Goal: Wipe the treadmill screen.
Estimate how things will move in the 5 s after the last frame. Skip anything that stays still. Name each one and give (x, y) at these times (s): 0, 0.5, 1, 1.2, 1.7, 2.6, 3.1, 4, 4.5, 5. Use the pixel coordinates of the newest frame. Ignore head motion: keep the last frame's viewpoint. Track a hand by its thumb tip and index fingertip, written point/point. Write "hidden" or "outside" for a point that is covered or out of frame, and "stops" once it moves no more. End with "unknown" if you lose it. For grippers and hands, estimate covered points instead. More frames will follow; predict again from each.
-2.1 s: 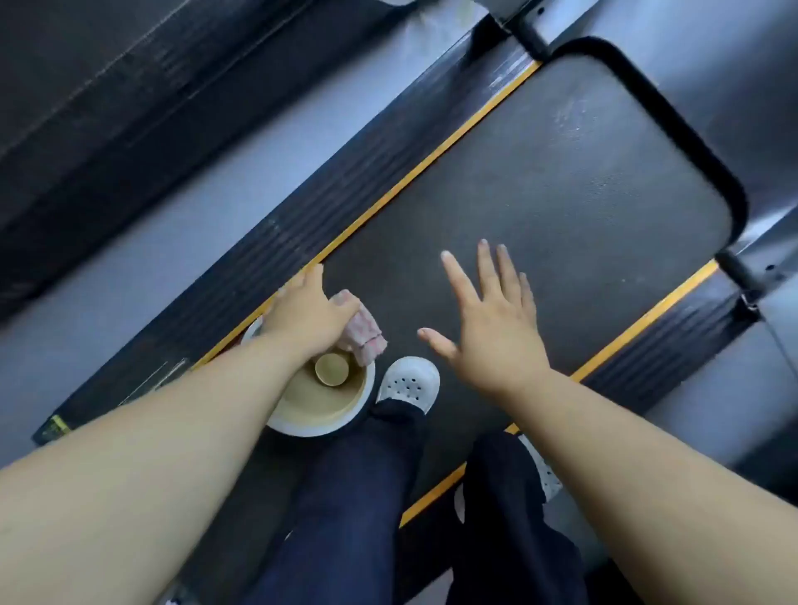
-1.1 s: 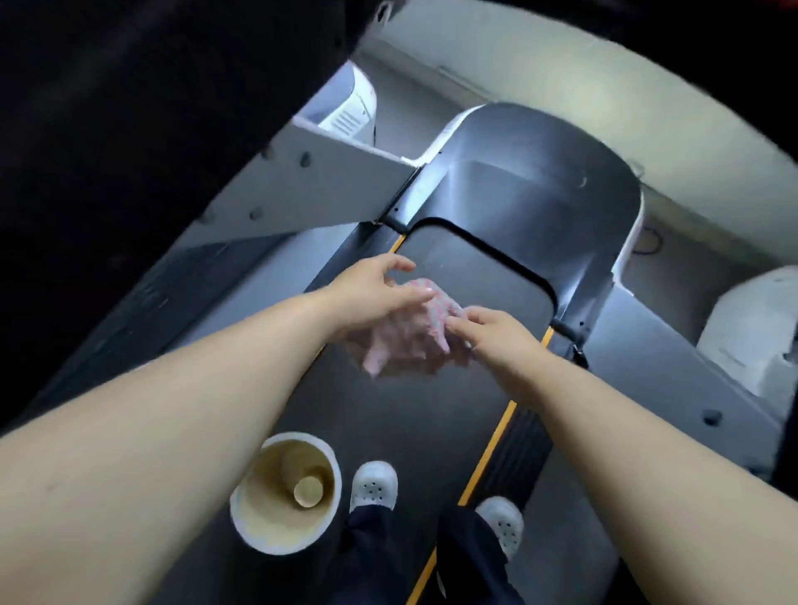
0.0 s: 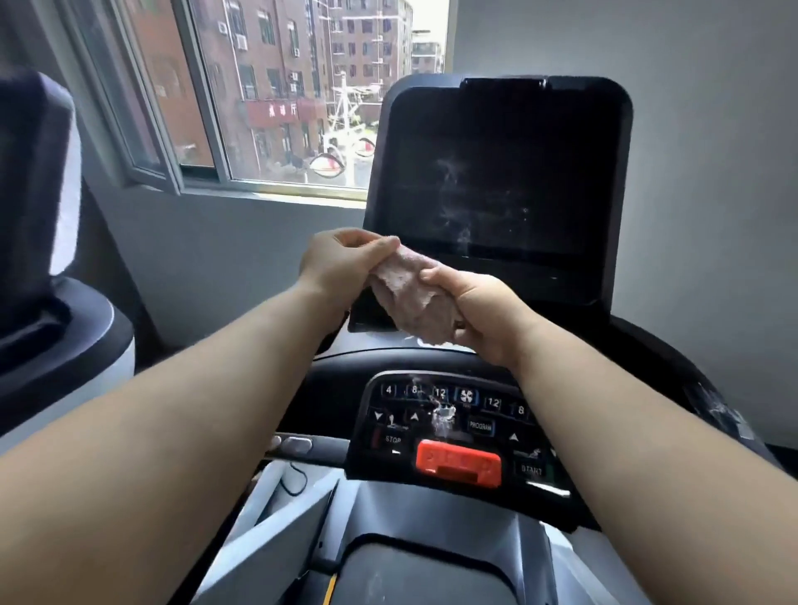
pink rag: (415, 294) (436, 166) (414, 152) (445, 119) (415, 127) (403, 130) (431, 146) (462, 155) (462, 160) (409, 197)
left hand: (402, 238)/(395, 247) (357, 156)/(366, 171) (381, 132)/(379, 118) (388, 135)/(382, 118) (379, 140)/(380, 123) (376, 155)/(375, 138) (375, 166)/(374, 150) (370, 174)/(374, 164) stops
right hand: (416, 279)/(410, 286) (442, 162)/(441, 151) (418, 168)/(420, 154) (443, 138)/(446, 110) (404, 133)/(402, 108) (393, 147)/(390, 116) (437, 167)/(435, 143) (460, 173)/(463, 146) (456, 181)/(464, 156) (400, 220)/(405, 195)

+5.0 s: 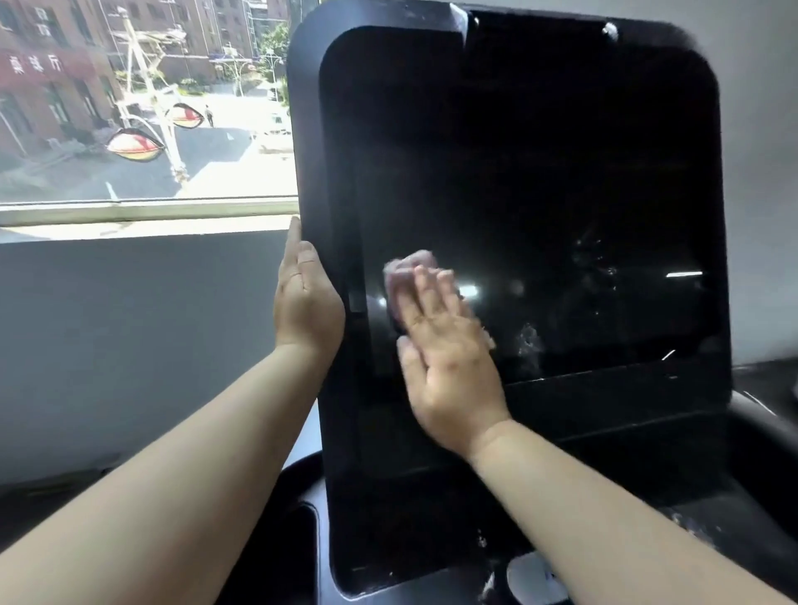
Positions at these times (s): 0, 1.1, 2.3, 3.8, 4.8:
pink rag: (414, 286) (417, 330) (459, 449) (486, 366) (570, 405)
left hand: (300, 246)/(294, 215) (316, 319)/(312, 279) (397, 415)/(397, 352) (345, 473)/(364, 430) (558, 437)/(568, 415)
right hand: (406, 338)/(404, 280) (447, 366)/(413, 324) (494, 485)/(442, 465) (507, 399)/(474, 349) (640, 373)/(628, 318)

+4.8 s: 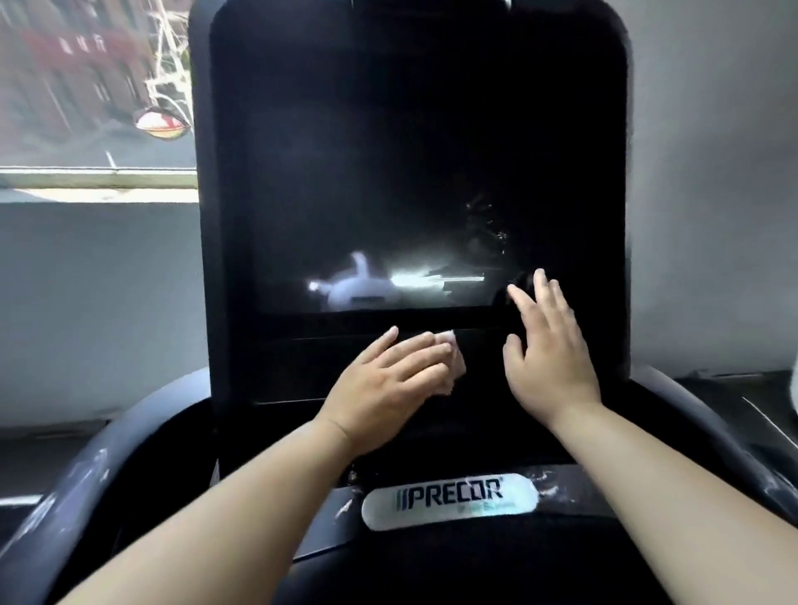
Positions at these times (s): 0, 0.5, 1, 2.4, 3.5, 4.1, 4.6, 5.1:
pink rag: (444, 358) (473, 356) (436, 303) (395, 150) (383, 78) (462, 71) (552, 195) (543, 241)
left hand: (428, 386)/(442, 367) (468, 375)/(469, 354) (425, 329)/(443, 287) (381, 184)/(402, 133) (399, 97)/(380, 55) (467, 93)/(460, 49) (541, 215)/(553, 195) (531, 270)/(551, 235)
right hand: (517, 334)/(513, 281) (511, 282)/(522, 232) (515, 280)/(525, 231) (531, 177)/(534, 137) (578, 145)/(552, 128) (616, 148)/(631, 104) (627, 141)/(633, 104) (622, 163)/(634, 127)

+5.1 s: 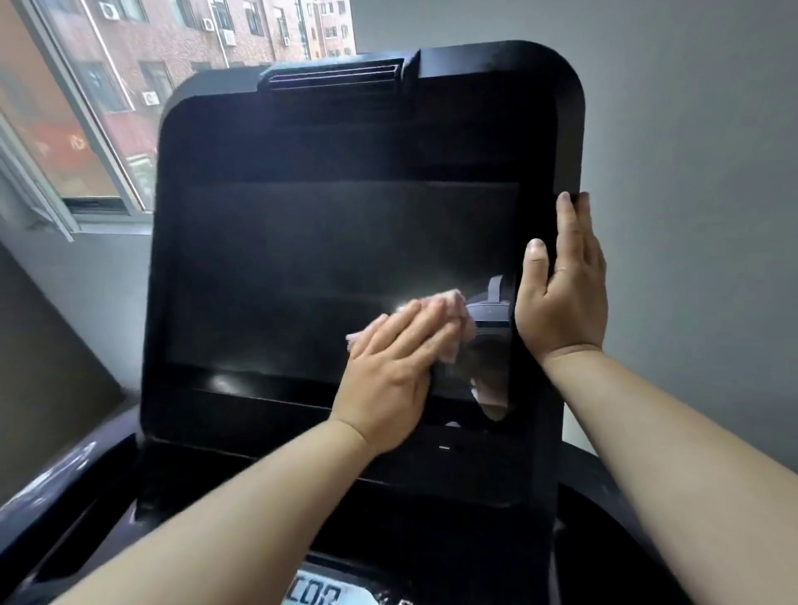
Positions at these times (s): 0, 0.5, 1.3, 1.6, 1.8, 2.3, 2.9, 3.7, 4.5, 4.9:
pink rag: (440, 324) (439, 384) (403, 409) (252, 391) (446, 440) (440, 453) (337, 408) (330, 414) (394, 422) (402, 415)
left hand: (421, 356)/(451, 318) (415, 423)/(453, 379) (402, 456)/(404, 393) (269, 410)/(242, 367) (442, 484)/(449, 423) (420, 493)/(450, 441) (315, 413)/(345, 394) (304, 432)/(339, 416) (363, 407)/(391, 408) (353, 377)/(382, 352)
right hand: (541, 239)/(570, 193) (537, 308)/(562, 261) (538, 317)/(564, 269) (524, 361)/(562, 312) (527, 369)/(564, 322) (530, 440)/(557, 390) (442, 471)/(437, 418) (438, 451)/(443, 412) (385, 441)/(385, 434) (377, 444)/(401, 427)

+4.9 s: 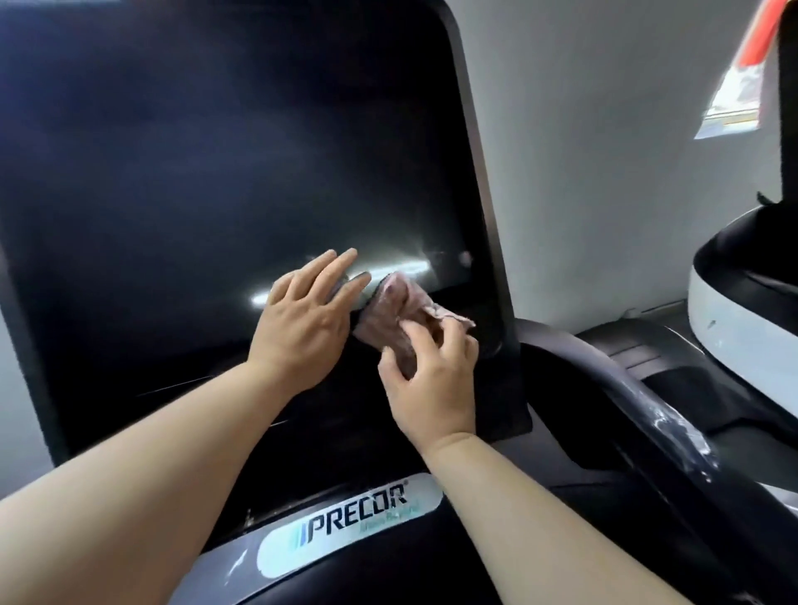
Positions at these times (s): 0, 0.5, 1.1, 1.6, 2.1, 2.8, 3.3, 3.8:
pink rag: (403, 317) (433, 333) (475, 256) (458, 236) (441, 220) (416, 140) (332, 308) (420, 246)
left hand: (339, 308)/(358, 276) (338, 309)/(358, 273) (337, 308)/(358, 274) (336, 309)/(357, 275) (341, 300)/(357, 269) (343, 276)/(341, 255) (330, 314)/(306, 305) (438, 266)/(438, 243)
right hand: (393, 347)/(402, 330) (447, 356)/(447, 348) (475, 269)/(480, 251) (466, 258)/(461, 231) (459, 228)/(447, 210) (439, 162)/(428, 150) (429, 200)/(404, 189) (475, 127)/(466, 96)

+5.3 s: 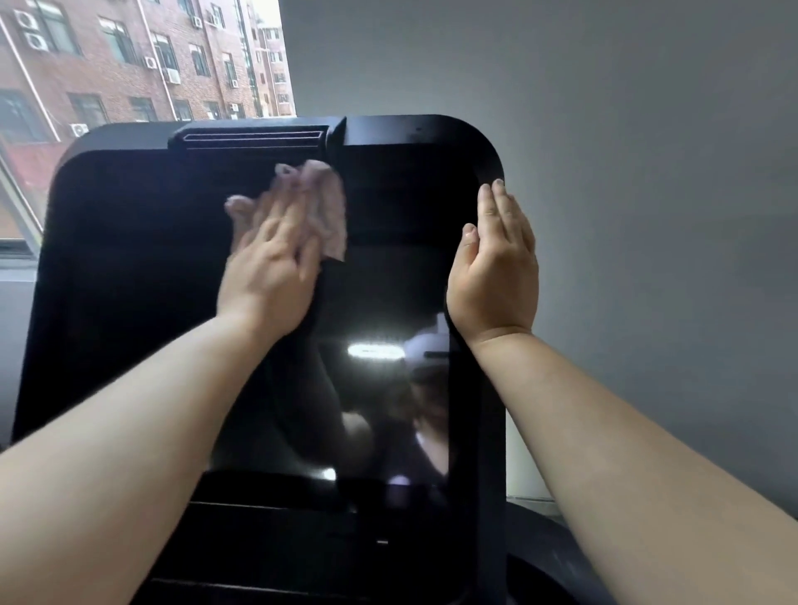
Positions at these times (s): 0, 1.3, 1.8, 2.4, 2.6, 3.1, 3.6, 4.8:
pink rag: (303, 212) (341, 213) (429, 244) (181, 279) (297, 332) (307, 430) (107, 378) outside
left hand: (311, 235)/(297, 180) (341, 242)/(343, 182) (424, 275)/(442, 227) (213, 304)/(198, 248) (278, 359)/(311, 316) (294, 465)/(341, 430) (80, 389)/(116, 360) outside/(1, 201)
right hand: (477, 224)/(491, 186) (481, 232)/(488, 186) (482, 237)/(486, 192) (473, 247)/(485, 194) (387, 290)/(388, 231) (402, 395)/(407, 333) (249, 399)/(254, 347) (4, 248)/(17, 248)

